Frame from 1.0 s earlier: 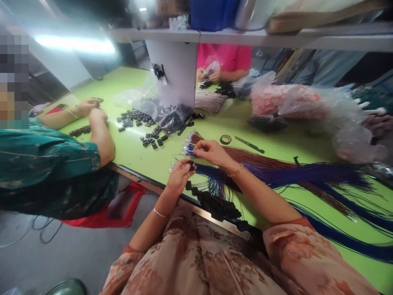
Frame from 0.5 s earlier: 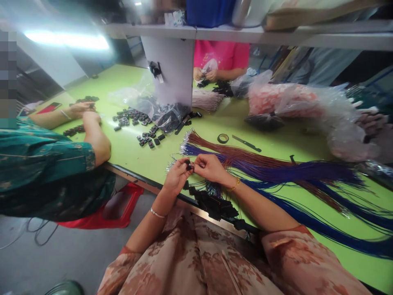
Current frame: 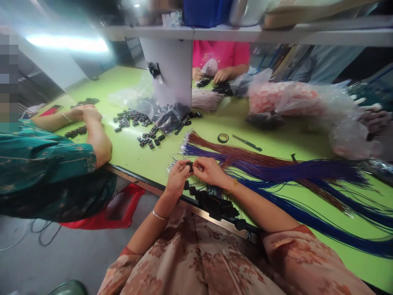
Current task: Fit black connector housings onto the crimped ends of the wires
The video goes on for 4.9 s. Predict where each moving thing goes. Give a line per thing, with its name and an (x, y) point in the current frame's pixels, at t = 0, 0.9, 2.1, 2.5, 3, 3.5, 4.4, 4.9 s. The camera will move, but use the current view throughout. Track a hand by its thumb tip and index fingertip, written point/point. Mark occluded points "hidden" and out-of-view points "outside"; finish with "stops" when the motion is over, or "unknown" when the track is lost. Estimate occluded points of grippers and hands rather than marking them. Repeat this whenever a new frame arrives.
black connector housing: (190, 166) (190, 165) (190, 164) (192, 165) (197, 171) (185, 185) stops
black connector housing: hidden hidden hidden hidden hidden hidden (152, 147) (159, 155)
brown crimped wire: hidden (196, 144) (196, 162) (195, 164) hidden hidden hidden hidden
left hand: (191, 166)/(188, 162) (191, 164)/(189, 161) (190, 163)/(188, 158) (192, 164)/(190, 160) (201, 174)/(201, 169) (240, 224)/(242, 207) (154, 150)/(156, 148) (161, 157)/(157, 150)
right hand: (194, 168)/(197, 171) (197, 147)/(197, 148) (197, 163)/(199, 164) (196, 165)/(199, 166) (201, 156)/(202, 160) (205, 153)/(200, 150) (200, 165)/(198, 165) (201, 162)/(202, 164)

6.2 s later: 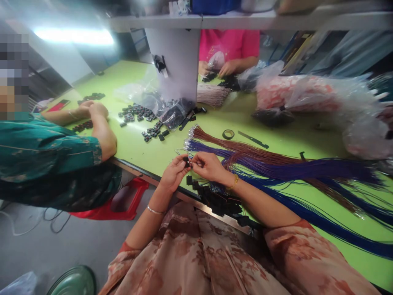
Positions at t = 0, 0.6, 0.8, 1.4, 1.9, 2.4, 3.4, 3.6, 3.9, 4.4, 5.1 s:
purple crimped wire: hidden hidden hidden hidden hidden (196, 139) (197, 158) (197, 159) (196, 159) (196, 160) hidden
left hand: (187, 163)/(187, 156) (189, 165)/(187, 159) (191, 165)/(188, 159) (188, 161)/(186, 157) (188, 161)/(186, 156) (191, 161)/(189, 156) (191, 160)/(190, 154) (191, 159)/(191, 154) (192, 160)/(191, 155) (193, 160)/(190, 157) (194, 157)/(192, 155)
right hand: (193, 165)/(196, 167) (193, 168)/(194, 170) (193, 166)/(194, 168) (207, 144)/(206, 143) (207, 143)/(209, 145) (202, 141)/(201, 143) (198, 158)/(199, 160) (197, 160)/(201, 163) (197, 161)/(200, 163) (197, 162)/(197, 164) (210, 136)/(210, 137)

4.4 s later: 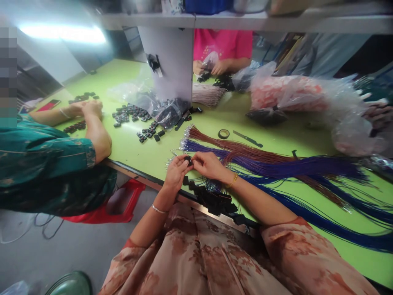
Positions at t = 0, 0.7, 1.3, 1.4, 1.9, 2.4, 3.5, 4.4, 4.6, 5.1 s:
black connector housing: (189, 161) (189, 158) (189, 159) (189, 159) (189, 158) (189, 158) (185, 180) stops
black connector housing: hidden hidden hidden hidden hidden hidden hidden hidden (158, 148) (178, 158)
brown crimped wire: hidden hidden (188, 132) (187, 136) (194, 157) (193, 158) hidden hidden hidden hidden
left hand: (189, 161)/(186, 157) (190, 158)/(188, 155) (190, 159)/(188, 155) (190, 159)/(187, 155) (190, 158)/(188, 153) (191, 159)/(188, 153) (239, 213)/(250, 205) unknown
right hand: (193, 162)/(192, 165) (206, 136)/(206, 137) (191, 135)/(190, 136) (190, 138)/(190, 140) (195, 158)/(199, 160) (196, 159)/(198, 161) (192, 163)/(191, 162) (190, 162)/(189, 163) (186, 161)/(186, 163) (190, 162)/(190, 163)

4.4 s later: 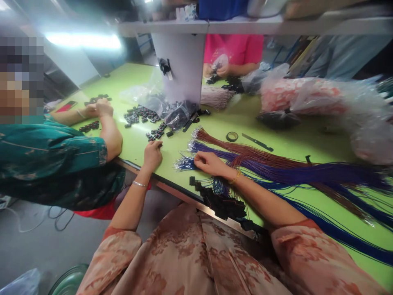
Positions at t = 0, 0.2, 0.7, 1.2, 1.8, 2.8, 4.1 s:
black connector housing: hidden (166, 148) (186, 159) (190, 161) (192, 165) (190, 159) (193, 161)
blue crimped wire: hidden (188, 158) (193, 159) (195, 161) (194, 165) hidden hidden
right hand: (198, 163)/(197, 165) (194, 162)/(194, 165) (198, 163)/(198, 164) (197, 165)/(200, 166) (196, 169)/(197, 171) (197, 154)/(197, 156) (199, 163)/(200, 166)

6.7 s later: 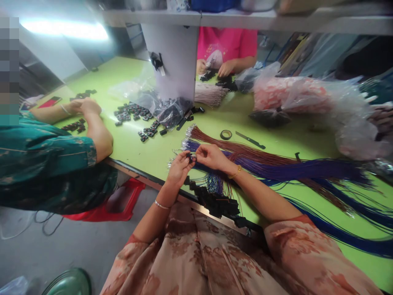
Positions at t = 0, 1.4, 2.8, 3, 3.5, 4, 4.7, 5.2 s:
black connector housing: (190, 157) (186, 179) stops
purple crimped wire: hidden hidden hidden hidden hidden hidden (195, 144) (193, 158)
left hand: (191, 158)/(189, 152) (243, 213)/(250, 203) (185, 160)/(184, 153) (185, 161)/(185, 154) (187, 162)/(186, 155) (189, 166)/(187, 159) (189, 161)/(187, 155) (189, 160)/(187, 155)
right hand: (196, 158)/(198, 158) (194, 163)/(194, 164) (193, 162)/(194, 163) (194, 163)/(195, 163) (193, 163)/(194, 165) (193, 165)/(193, 167) (198, 146)/(197, 147) (195, 159)/(196, 160)

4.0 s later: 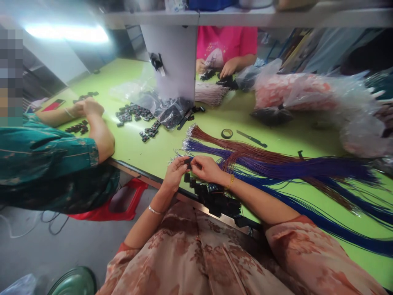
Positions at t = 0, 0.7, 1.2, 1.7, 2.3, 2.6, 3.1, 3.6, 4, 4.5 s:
purple crimped wire: hidden (196, 143) (194, 157) (195, 159) (195, 161) hidden hidden hidden hidden hidden
brown crimped wire: hidden hidden hidden hidden hidden hidden (203, 132) (190, 139) (197, 155) (195, 158)
left hand: (190, 165)/(188, 158) (189, 160)/(187, 154) (190, 160)/(188, 154) (190, 159)/(189, 155) (195, 160)/(192, 155) stops
right hand: (194, 164)/(194, 166) (199, 145)/(198, 146) (196, 158)/(197, 159) (198, 162)/(198, 163) (197, 163)/(198, 164) (205, 137)/(205, 137) (205, 133)/(204, 133) (194, 139)/(194, 142) (198, 155)/(200, 158) (197, 158)/(199, 160)

